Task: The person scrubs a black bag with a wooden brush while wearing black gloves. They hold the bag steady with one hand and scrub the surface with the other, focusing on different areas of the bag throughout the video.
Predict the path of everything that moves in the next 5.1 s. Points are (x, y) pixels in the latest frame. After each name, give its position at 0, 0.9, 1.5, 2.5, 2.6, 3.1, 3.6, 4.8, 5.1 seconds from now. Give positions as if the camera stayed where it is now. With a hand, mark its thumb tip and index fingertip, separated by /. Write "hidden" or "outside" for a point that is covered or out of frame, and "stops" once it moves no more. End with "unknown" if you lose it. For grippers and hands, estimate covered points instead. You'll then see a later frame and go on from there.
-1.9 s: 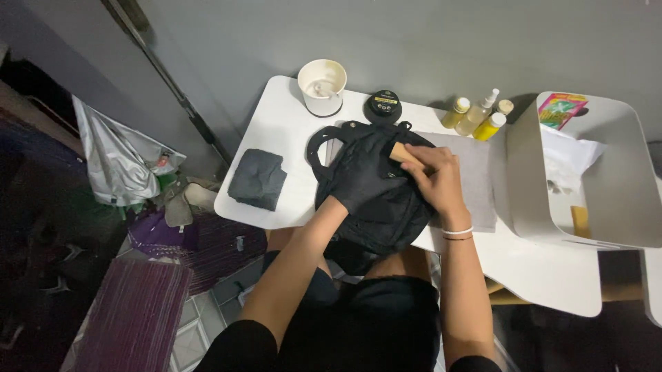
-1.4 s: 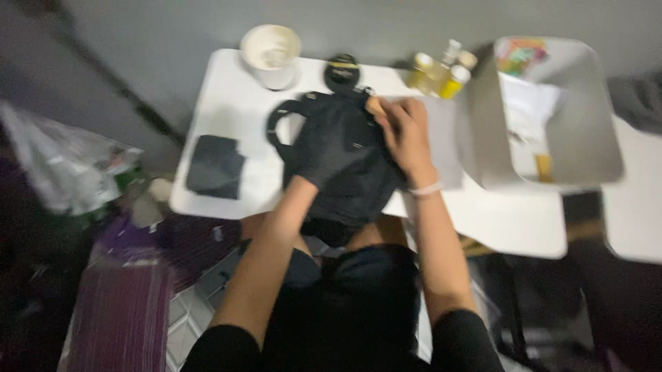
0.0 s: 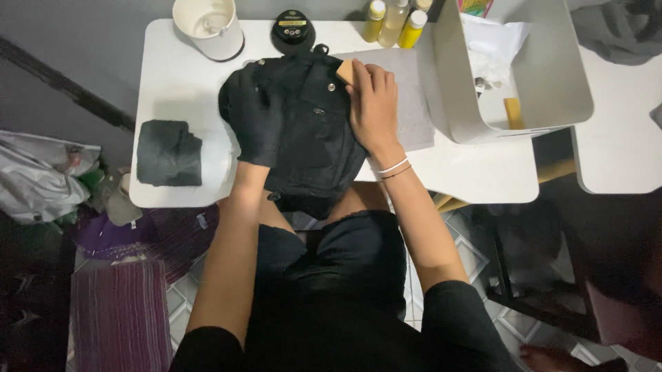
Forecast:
wooden scrub brush: (352, 76) (359, 69) (334, 75) (320, 78) (318, 78) (304, 91) (302, 129) (304, 111) (297, 156)
small black backpack: (305, 132) (306, 129) (303, 130) (306, 131) (304, 129) (305, 131) (293, 144) (294, 144) (286, 145)
left hand: (257, 77)/(262, 66) (319, 97)/(320, 86) (305, 94)/(305, 75) (318, 91)/(303, 64) (329, 103)/(303, 63) (328, 127)/(287, 82) (315, 135)/(263, 74) (308, 180)/(253, 129) (284, 188)/(258, 126)
right hand: (352, 84)/(355, 61) (359, 80)/(367, 55) (331, 85)/(333, 61) (313, 88)/(312, 68) (313, 88)/(310, 68) (298, 101)/(295, 80) (294, 139)/(292, 114) (299, 123)/(297, 88) (293, 168)/(285, 137)

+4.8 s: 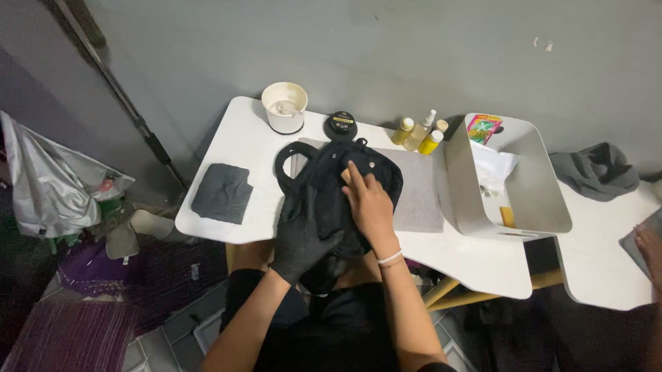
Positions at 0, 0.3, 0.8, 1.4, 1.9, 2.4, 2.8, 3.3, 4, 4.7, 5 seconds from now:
wooden scrub brush: (351, 181) (339, 215) (349, 200) (361, 188) (364, 199) (361, 201) (354, 211) (368, 208) (337, 205) (323, 210) (344, 211)
left hand: (344, 236)/(310, 185) (336, 233)/(319, 183) (340, 235)/(316, 181) (339, 239)/(310, 183) (340, 242)/(308, 183) (340, 249)/(309, 187) (346, 256)/(324, 191) (343, 239)/(322, 192) (337, 241)/(315, 189) (336, 239)/(315, 187) (343, 240)/(311, 182)
right hand: (344, 189)/(350, 163) (332, 224)/(332, 198) (341, 212)/(346, 185) (356, 196)/(361, 176) (359, 208)/(365, 187) (356, 214)/(363, 190) (349, 223)/(353, 202) (361, 218)/(369, 198) (334, 215)/(339, 197) (320, 222)/(323, 200) (341, 222)/(345, 202)

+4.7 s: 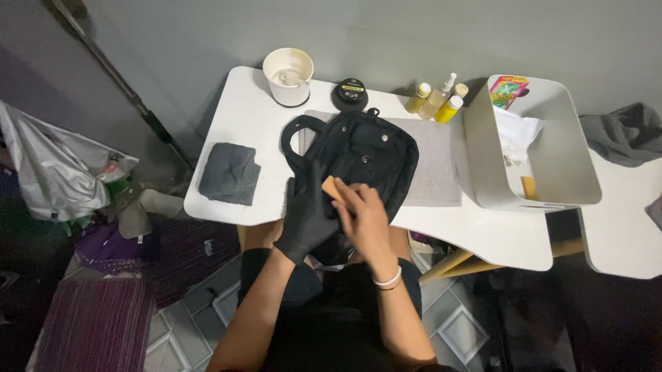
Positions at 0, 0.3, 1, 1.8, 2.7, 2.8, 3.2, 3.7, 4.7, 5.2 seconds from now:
wooden scrub brush: (336, 191) (358, 192) (343, 195) (362, 181) (401, 168) (395, 174) (392, 177) (372, 189) (362, 178) (342, 143)
left hand: (350, 220)/(326, 166) (358, 221)/(321, 161) (334, 202)/(325, 172) (333, 205)/(332, 176) (340, 209)/(329, 175) (343, 210)/(330, 175) (344, 210)/(331, 173) (339, 211)/(331, 174) (322, 205)/(302, 178) (321, 214)/(301, 186)
right hand: (333, 204)/(335, 180) (355, 204)/(359, 182) (340, 206)/(343, 184) (361, 198)/(365, 175) (395, 182)/(407, 165) (389, 187)/(400, 170) (385, 191)/(397, 175) (372, 202)/(375, 188) (365, 192)/(365, 173) (348, 152)/(342, 142)

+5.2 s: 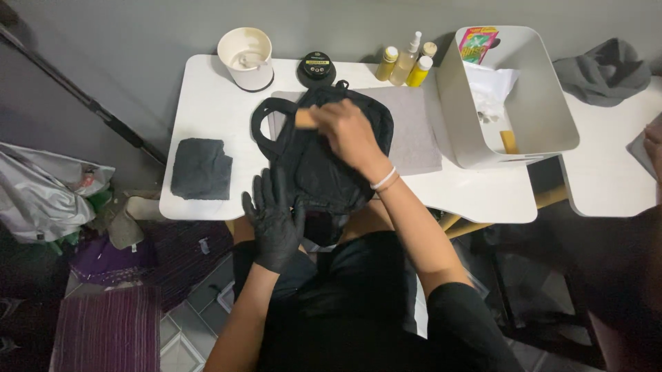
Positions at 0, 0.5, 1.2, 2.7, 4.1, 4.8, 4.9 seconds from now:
wooden scrub brush: (312, 119) (306, 152) (318, 90) (292, 164) (293, 172) (300, 93) (300, 101)
right hand: (320, 128)/(312, 118) (316, 157)/(308, 147) (326, 102)/(320, 84) (301, 177)/(291, 162) (304, 176)/(296, 169) (307, 106)/(302, 82) (298, 111)/(302, 81)

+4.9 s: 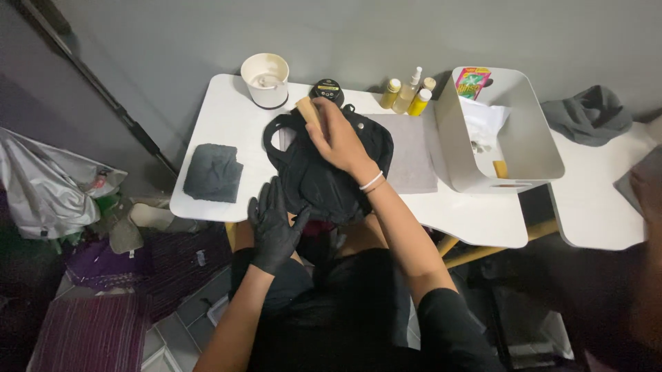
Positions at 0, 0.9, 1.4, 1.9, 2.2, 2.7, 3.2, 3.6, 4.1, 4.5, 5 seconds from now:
wooden scrub brush: (310, 116) (355, 84) (332, 145) (330, 165) (327, 172) (314, 180) (345, 147) (324, 187) (335, 172) stops
left hand: (312, 209)/(279, 179) (307, 208)/(278, 181) (316, 209)/(282, 179) (316, 208)/(282, 179) (314, 206)/(282, 178) (311, 207)/(290, 178) (313, 202)/(285, 172) (314, 208)/(293, 177) (318, 201)/(290, 165) (323, 203)/(287, 166) (324, 209)/(292, 173)
right hand: (307, 125)/(313, 99) (352, 93)/(387, 63) (310, 169)/(310, 153) (325, 185)/(330, 157) (327, 187)/(335, 160) (315, 194)/(305, 173) (351, 156)/(340, 139) (325, 199)/(319, 181) (338, 184)/(334, 167) stops

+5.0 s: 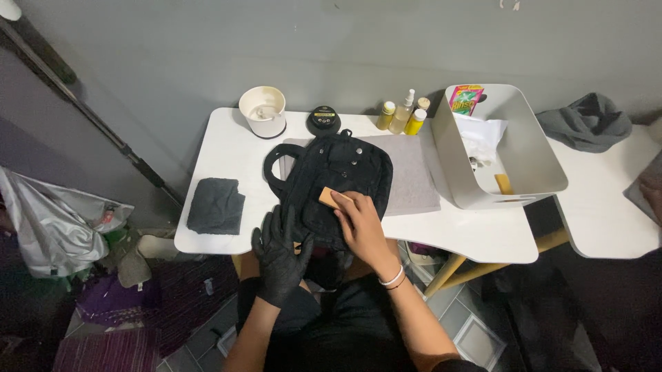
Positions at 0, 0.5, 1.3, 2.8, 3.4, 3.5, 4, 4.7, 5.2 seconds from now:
wooden scrub brush: (333, 199) (333, 200) (333, 200) (332, 201) (333, 213) (336, 210) (338, 211) (351, 196) (355, 193)
left hand: (322, 239)/(288, 205) (324, 242)/(292, 208) (328, 231)/(290, 203) (328, 229)/(303, 203) (337, 223)/(292, 194) (338, 236)/(302, 201) (333, 236)/(303, 201) stops
right hand: (336, 212)/(331, 194) (336, 213)/(332, 194) (336, 213)/(330, 195) (335, 213)/(331, 192) (337, 226)/(330, 208) (339, 222)/(333, 204) (341, 224)/(340, 202) (351, 206)/(354, 186) (355, 204)/(357, 185)

